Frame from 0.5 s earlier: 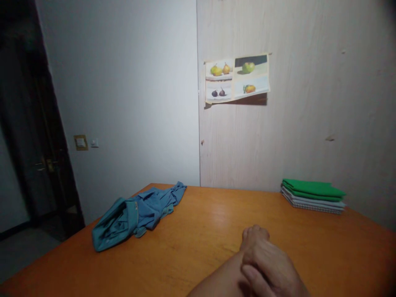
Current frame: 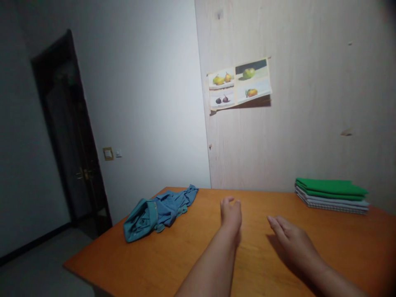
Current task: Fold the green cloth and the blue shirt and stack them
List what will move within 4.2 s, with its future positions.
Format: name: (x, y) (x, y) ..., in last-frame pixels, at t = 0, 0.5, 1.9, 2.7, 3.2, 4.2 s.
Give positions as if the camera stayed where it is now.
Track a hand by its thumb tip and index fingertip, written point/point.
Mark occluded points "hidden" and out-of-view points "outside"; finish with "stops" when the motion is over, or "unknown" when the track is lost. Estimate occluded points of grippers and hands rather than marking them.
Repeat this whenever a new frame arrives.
blue button shirt: (172, 205) (170, 203) (234, 218) (242, 224) stops
left hand: (238, 203)/(234, 199) (187, 206)/(180, 201) (270, 264)/(270, 258) (231, 230)/(233, 214) (230, 228)/(231, 220) (230, 229)/(230, 224)
right hand: (271, 222)/(272, 233) (265, 225)/(271, 237) (270, 219)/(268, 224) (276, 225)/(278, 219) (265, 227)/(272, 230) (275, 223)/(271, 221)

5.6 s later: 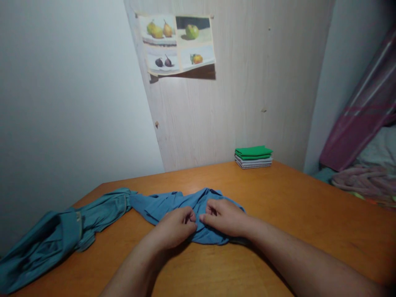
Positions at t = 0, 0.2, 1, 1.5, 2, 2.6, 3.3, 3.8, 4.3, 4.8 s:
left hand: (192, 226)/(194, 226) (180, 229)/(187, 225) (195, 223)/(199, 218) (196, 227)/(198, 224) (201, 223)/(200, 224) (203, 222)/(202, 227) (197, 230)/(200, 228) (187, 230)/(186, 232) (203, 221)/(202, 217) (205, 217)/(203, 219)
right hand: (205, 219)/(210, 219) (205, 230)/(210, 221) (208, 228)/(209, 224) (210, 225)/(208, 225) (210, 225)/(209, 227) (209, 219)/(207, 226) (206, 224)/(208, 224) (214, 207)/(212, 208) (212, 212)/(209, 210) (210, 217)/(211, 218)

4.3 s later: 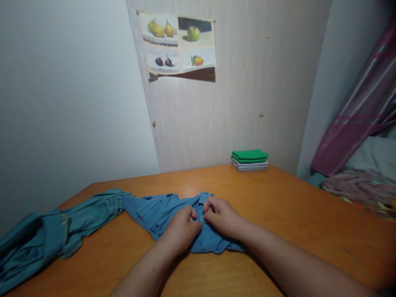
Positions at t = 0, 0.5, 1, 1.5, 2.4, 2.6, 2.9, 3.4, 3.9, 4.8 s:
blue button shirt: (194, 214) (193, 211) (193, 210) (188, 208) (195, 228) (196, 230) (199, 232) (193, 232) (196, 235) (195, 235)
left hand: (200, 225)/(198, 220) (202, 221)/(199, 222) (203, 222)/(202, 225) (203, 226)/(209, 230) (186, 228)/(187, 226) (189, 220)/(192, 217) (200, 216)/(197, 217) (197, 213)/(192, 216) (202, 216)/(197, 217) (202, 213)/(197, 216)
right hand: (209, 216)/(206, 214) (206, 221)/(208, 222) (207, 221)/(207, 222) (207, 217)/(207, 215) (210, 207)/(214, 208) (207, 214)/(209, 217) (205, 213)/(204, 215) (203, 216)/(205, 214) (200, 212)/(205, 214) (202, 212)/(206, 212)

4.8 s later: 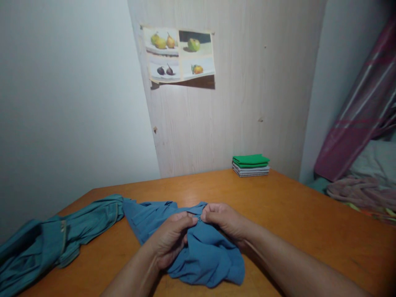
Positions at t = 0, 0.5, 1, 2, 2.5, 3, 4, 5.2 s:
blue button shirt: (195, 243) (194, 243) (197, 244) (199, 243) (186, 247) (183, 247) (194, 259) (196, 246)
left hand: (201, 221)/(197, 224) (200, 224)/(196, 224) (198, 225)/(193, 227) (199, 217)/(194, 223) (170, 201)/(167, 207) (168, 203)/(167, 203) (167, 196)/(172, 200) (168, 197)/(171, 202)
right hand: (202, 219)/(206, 219) (202, 222)/(206, 222) (204, 225)/(206, 223) (210, 202)/(211, 205) (206, 259)/(195, 244) outside (201, 222)/(203, 222) (210, 204)/(211, 208)

